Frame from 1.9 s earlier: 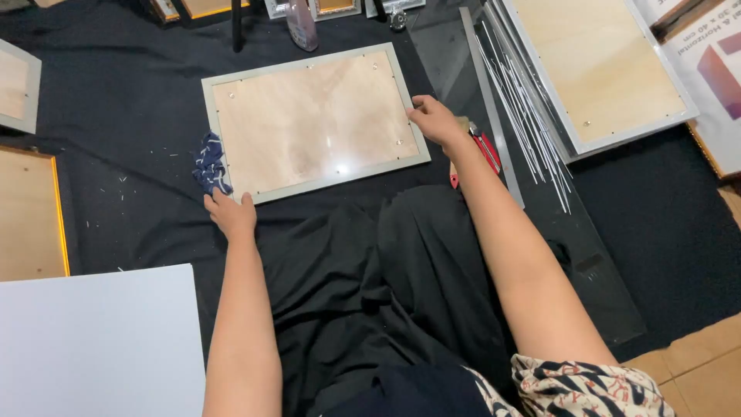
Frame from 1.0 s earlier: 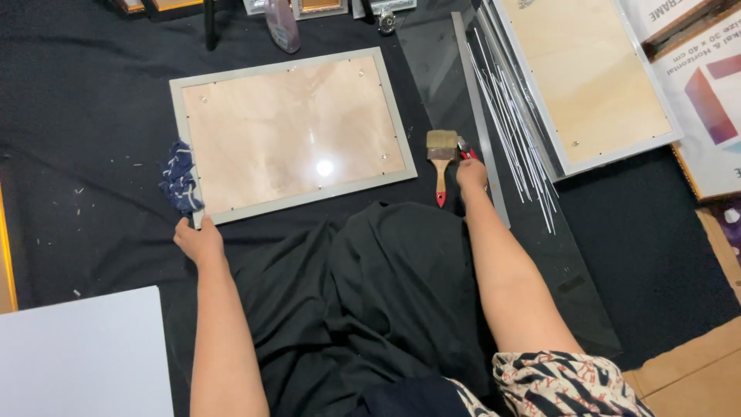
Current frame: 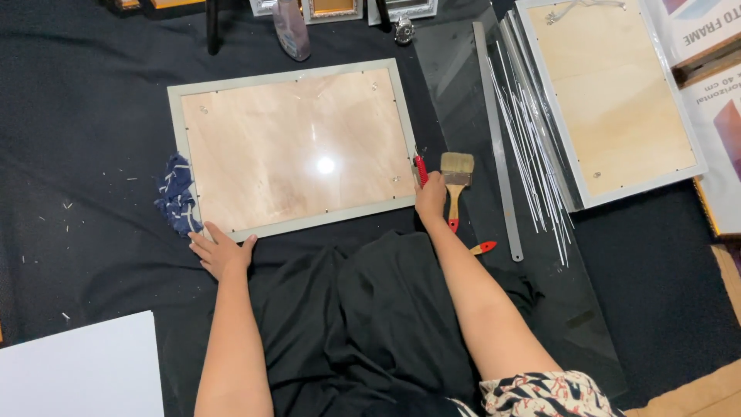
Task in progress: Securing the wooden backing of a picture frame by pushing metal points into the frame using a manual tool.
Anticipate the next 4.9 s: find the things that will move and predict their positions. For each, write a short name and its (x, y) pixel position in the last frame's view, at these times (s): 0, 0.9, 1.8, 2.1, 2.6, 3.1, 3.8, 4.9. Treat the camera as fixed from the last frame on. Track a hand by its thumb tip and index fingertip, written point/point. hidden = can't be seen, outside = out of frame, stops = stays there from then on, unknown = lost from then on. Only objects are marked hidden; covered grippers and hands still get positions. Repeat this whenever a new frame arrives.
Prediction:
red utility knife: (421, 173) (404, 98) (396, 86) (396, 87) (397, 87) (397, 89) (399, 90) (404, 102)
left hand: (250, 235)/(205, 225) (242, 218)/(202, 220) stops
right hand: (418, 185)/(428, 178) (404, 111)/(409, 98) (398, 101)/(403, 85) (399, 101)/(404, 85) (400, 101)/(404, 84) (398, 100)/(404, 87) (400, 102)/(406, 88) (406, 114)/(412, 100)

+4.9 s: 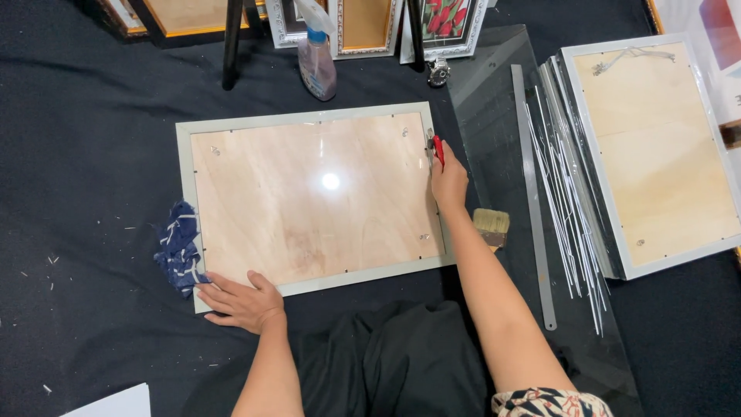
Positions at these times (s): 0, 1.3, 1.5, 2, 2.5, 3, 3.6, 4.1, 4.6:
red utility knife: (438, 151) (435, 158) (439, 165) (437, 170) stops
right hand: (437, 160)/(444, 143) (436, 168)/(442, 151) (439, 174)/(445, 158) (436, 180)/(444, 162) stops

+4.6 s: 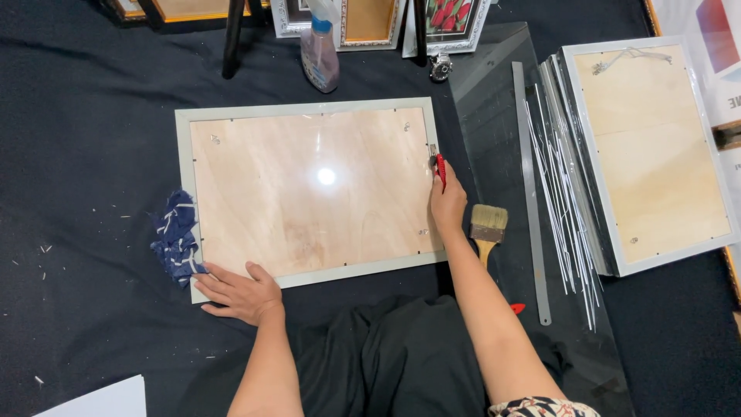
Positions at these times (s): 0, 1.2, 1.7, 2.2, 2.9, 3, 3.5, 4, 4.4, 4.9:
red utility knife: (440, 168) (439, 170) (439, 169) (439, 166) (438, 177) (440, 184) (442, 178) (439, 177) (444, 202) (444, 171)
blue cloth with white stripes: (176, 237) (176, 237) (176, 237) (176, 237) (176, 237) (176, 237) (177, 219) (148, 240) stops
left hand: (247, 263)/(207, 264) (248, 263)/(208, 265) (247, 263)/(207, 265) (247, 263)/(208, 266) (247, 263)/(207, 265) (246, 263)/(206, 265) (195, 243)/(200, 217) (233, 250)/(198, 227) (263, 275)/(202, 232) (262, 275)/(201, 234)
right hand: (437, 178)/(444, 162) (435, 180)/(443, 164) (438, 178)/(444, 162) (438, 175)/(444, 159) (438, 187)/(444, 171) (440, 195)/(445, 178) (439, 186)/(446, 168) (438, 187)/(443, 170) (443, 213)/(446, 195) (443, 180)/(449, 163)

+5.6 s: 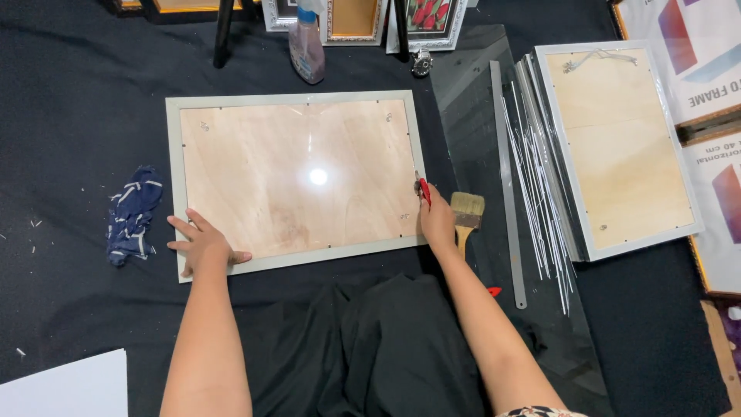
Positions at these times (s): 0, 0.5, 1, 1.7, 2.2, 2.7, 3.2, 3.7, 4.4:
red utility knife: (424, 191) (426, 195) (427, 206) stops
right hand: (424, 200)/(428, 185) (426, 206)/(430, 191) (427, 216)/(431, 201) stops

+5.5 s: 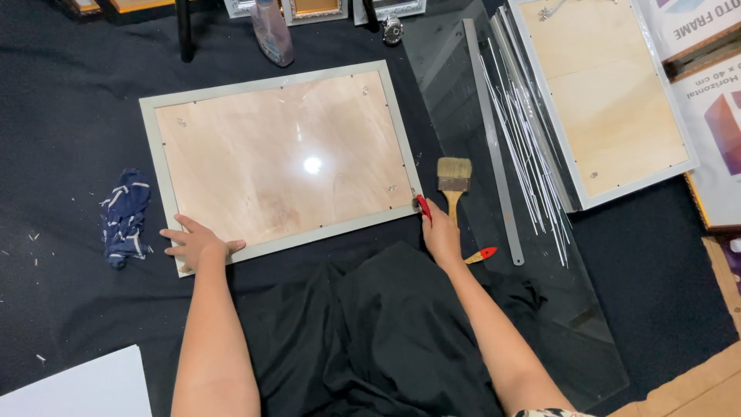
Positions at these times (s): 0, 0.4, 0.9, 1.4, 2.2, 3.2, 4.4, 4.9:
red utility knife: (423, 206) (423, 206) (426, 209) (425, 208) (422, 204) (427, 208) (215, 251) (211, 250)
right hand: (424, 217)/(427, 199) (425, 216)/(426, 200) (429, 222)/(431, 205) (427, 220)/(430, 203) (423, 214)/(425, 197) (428, 219)/(431, 204) (228, 250)/(217, 241) (227, 249)/(213, 242)

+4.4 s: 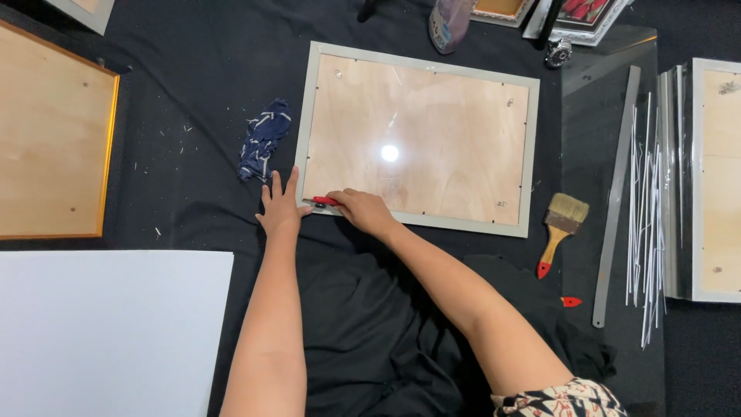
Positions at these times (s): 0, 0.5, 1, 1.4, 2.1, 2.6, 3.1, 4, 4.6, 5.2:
red utility knife: (326, 203) (323, 201) (322, 202) (324, 198) (340, 201) (318, 200) (321, 200) (336, 195) (320, 200) (354, 205)
right hand: (338, 207)/(331, 195) (337, 206)/(327, 195) (337, 206)/(328, 195) (339, 204)/(330, 193) (354, 206)/(346, 195) (332, 206)/(323, 194) (337, 206)/(327, 194) (351, 203)/(342, 190) (332, 205)/(324, 193) (368, 211)/(356, 197)

